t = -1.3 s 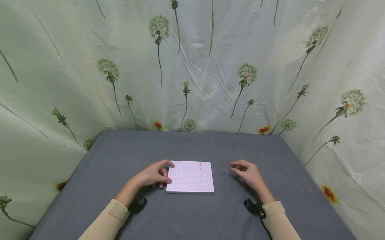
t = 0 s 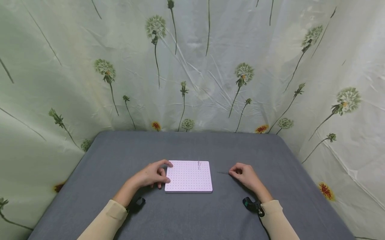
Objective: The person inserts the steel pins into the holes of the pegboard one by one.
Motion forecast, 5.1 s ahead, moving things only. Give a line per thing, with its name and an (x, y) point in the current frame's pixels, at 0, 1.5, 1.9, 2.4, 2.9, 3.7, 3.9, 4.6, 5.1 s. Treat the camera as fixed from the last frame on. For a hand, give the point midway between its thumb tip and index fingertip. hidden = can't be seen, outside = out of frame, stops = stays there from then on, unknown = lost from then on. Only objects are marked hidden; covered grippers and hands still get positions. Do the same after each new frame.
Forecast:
thin steel pin: (224, 173) (224, 164) (218, 162) (209, 164) (200, 167) stops
right hand: (228, 174) (225, 166) (219, 163) (208, 164) (199, 167) (196, 168) (196, 169) (196, 170) (214, 165)

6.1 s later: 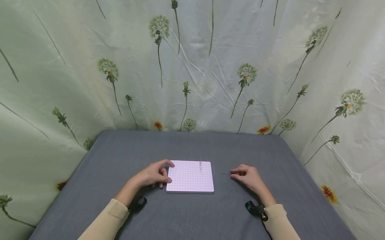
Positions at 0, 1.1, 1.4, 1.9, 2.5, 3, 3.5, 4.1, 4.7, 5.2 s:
thin steel pin: (226, 174) (228, 174) (229, 173) (230, 173) (231, 167) (229, 167) (227, 165) (227, 167) (225, 165) (217, 163)
right hand: (230, 175) (231, 177) (233, 177) (234, 177) (233, 171) (230, 171) (228, 170) (227, 171) (226, 167) (217, 165)

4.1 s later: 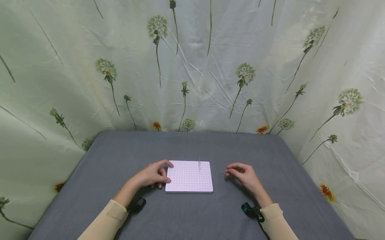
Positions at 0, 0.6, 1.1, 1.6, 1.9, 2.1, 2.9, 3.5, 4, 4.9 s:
thin steel pin: (226, 167) (224, 165) (216, 163) (203, 170) (200, 170) stops
right hand: (226, 170) (225, 167) (216, 164) (202, 170) (199, 171) (199, 171) (203, 170) (227, 171) (229, 179) (231, 181)

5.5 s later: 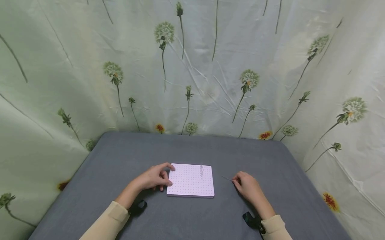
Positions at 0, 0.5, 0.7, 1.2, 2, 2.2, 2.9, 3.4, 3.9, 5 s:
thin steel pin: (230, 179) (229, 180) (229, 180) (231, 178) (226, 169) (224, 167) (212, 169) (203, 176) stops
right hand: (232, 184) (232, 184) (233, 185) (232, 181) (226, 173) (224, 172) (212, 171) (202, 177) (200, 178) (224, 171)

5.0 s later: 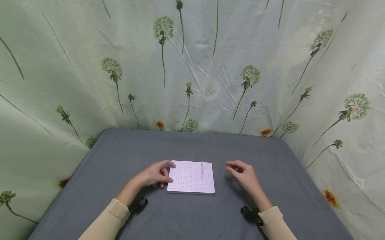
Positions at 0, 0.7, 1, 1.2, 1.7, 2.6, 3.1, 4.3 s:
thin steel pin: (226, 175) (226, 176) (228, 176) (228, 175) (230, 175) (215, 172) (205, 175) (201, 177)
right hand: (225, 168) (232, 181) (233, 181) (234, 180) (232, 178) (214, 174) (204, 175) (200, 179)

